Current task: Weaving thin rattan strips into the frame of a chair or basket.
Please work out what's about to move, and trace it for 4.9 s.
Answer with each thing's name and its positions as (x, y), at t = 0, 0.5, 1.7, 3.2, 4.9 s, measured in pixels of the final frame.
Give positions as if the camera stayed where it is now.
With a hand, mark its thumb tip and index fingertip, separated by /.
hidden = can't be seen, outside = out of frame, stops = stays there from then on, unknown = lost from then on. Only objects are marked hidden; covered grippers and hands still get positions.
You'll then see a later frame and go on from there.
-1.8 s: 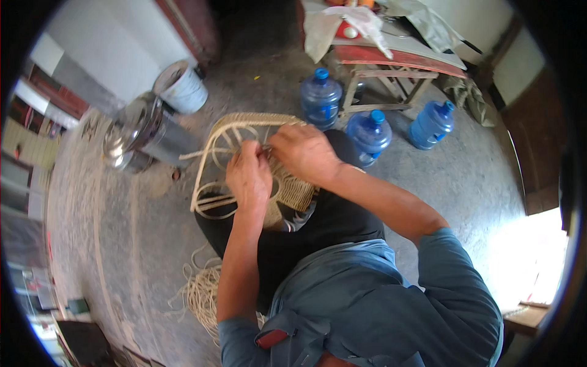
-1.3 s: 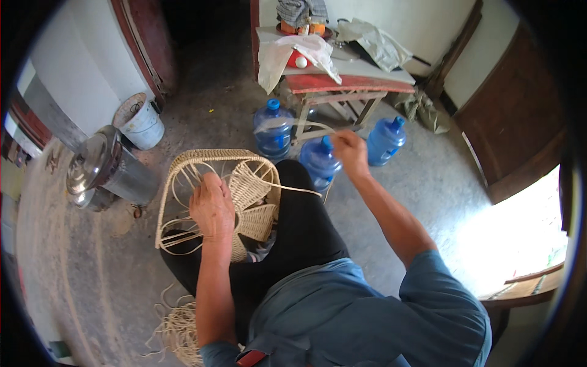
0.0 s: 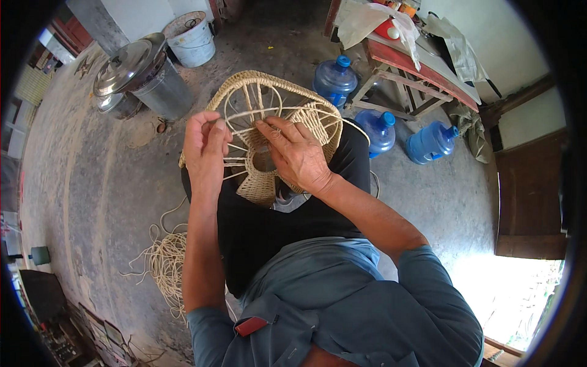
long thin rattan strand: (275, 109) (292, 101) (164, 182) (205, 166) (267, 106)
left hand: (221, 122)/(219, 114) (247, 88)/(246, 82) (87, 264)/(84, 264) (189, 207)/(185, 212) (251, 133)/(254, 125)
right hand: (278, 151)/(262, 123) (270, 154)/(261, 117) (242, 138)/(245, 132) (237, 127)/(226, 96) (302, 100)/(296, 89)

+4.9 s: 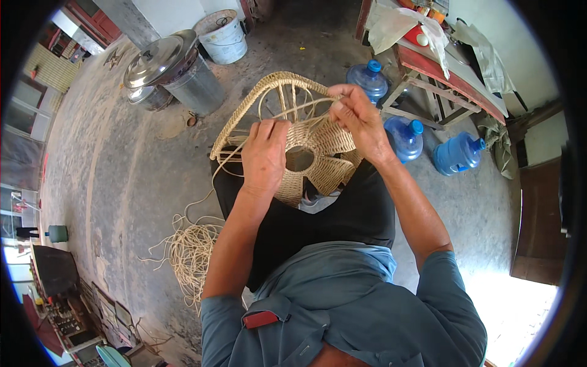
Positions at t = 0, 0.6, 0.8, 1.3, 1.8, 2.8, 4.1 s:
long thin rattan strand: (298, 107) (292, 60) (285, 59) (337, 115) (426, 173) (372, 184) (354, 114)
left hand: (281, 133)/(285, 125) (288, 131)/(293, 119) (284, 134)/(291, 121) (304, 133)/(310, 122) (304, 126)/(308, 119) (304, 117)/(299, 109) (267, 104)/(264, 97)
right hand: (333, 103)/(327, 92) (311, 123)/(311, 83) (302, 118)/(301, 75) (367, 121)/(366, 98) (509, 234)/(514, 224) (463, 241)/(465, 240) (290, 159)/(288, 122)

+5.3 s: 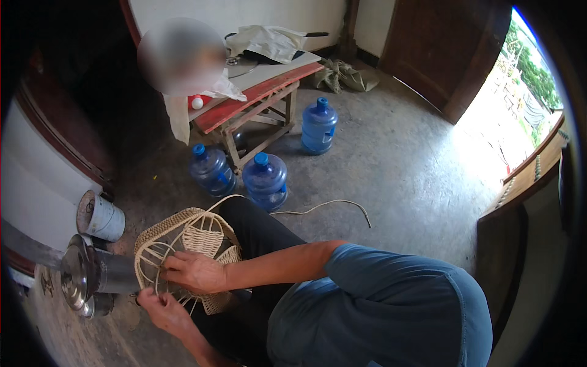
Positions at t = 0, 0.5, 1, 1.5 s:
partly woven rattan basket frame: (186, 257) (187, 270) stops
long thin rattan strand: (234, 196) (164, 346) (196, 337) (191, 313)
left hand: (159, 296)/(148, 289) outside unknown
right hand: (181, 284)/(171, 275) (171, 288)/(167, 284) (168, 283)/(163, 275) (164, 276)/(135, 269)

